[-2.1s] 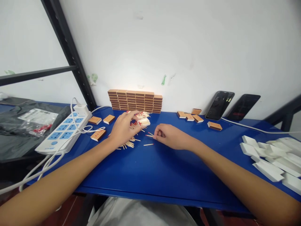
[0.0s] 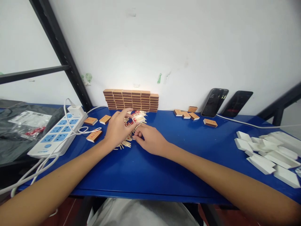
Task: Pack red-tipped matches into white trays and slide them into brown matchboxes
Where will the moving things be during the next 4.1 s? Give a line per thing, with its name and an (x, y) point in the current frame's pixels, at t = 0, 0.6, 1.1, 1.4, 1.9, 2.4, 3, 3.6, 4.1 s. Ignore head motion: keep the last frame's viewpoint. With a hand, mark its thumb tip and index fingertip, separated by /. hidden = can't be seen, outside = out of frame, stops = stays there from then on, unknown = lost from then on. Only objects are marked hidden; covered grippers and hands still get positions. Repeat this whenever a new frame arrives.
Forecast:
white tray of matches: (139, 119) (144, 126) (148, 132) (140, 119) (140, 119) (144, 128) (147, 132) stops
small bunch of red-tipped matches: (134, 133) (147, 129) (147, 129) hidden hidden hidden hidden hidden hidden
small bunch of red-tipped matches: hidden hidden hidden hidden (133, 138) (149, 127) (148, 128) stops
left hand: (138, 122)/(134, 110) (142, 130)/(141, 114) (146, 137)/(147, 117) (139, 124)/(136, 110) (138, 123)/(134, 109) (143, 132)/(142, 114) (145, 136)/(145, 116) stops
right hand: (136, 137)/(137, 139) (150, 128)/(151, 131) (151, 127)/(151, 129) (138, 138)/(138, 138) (139, 138)/(139, 140) (155, 127)/(156, 130) (154, 130)/(155, 132) stops

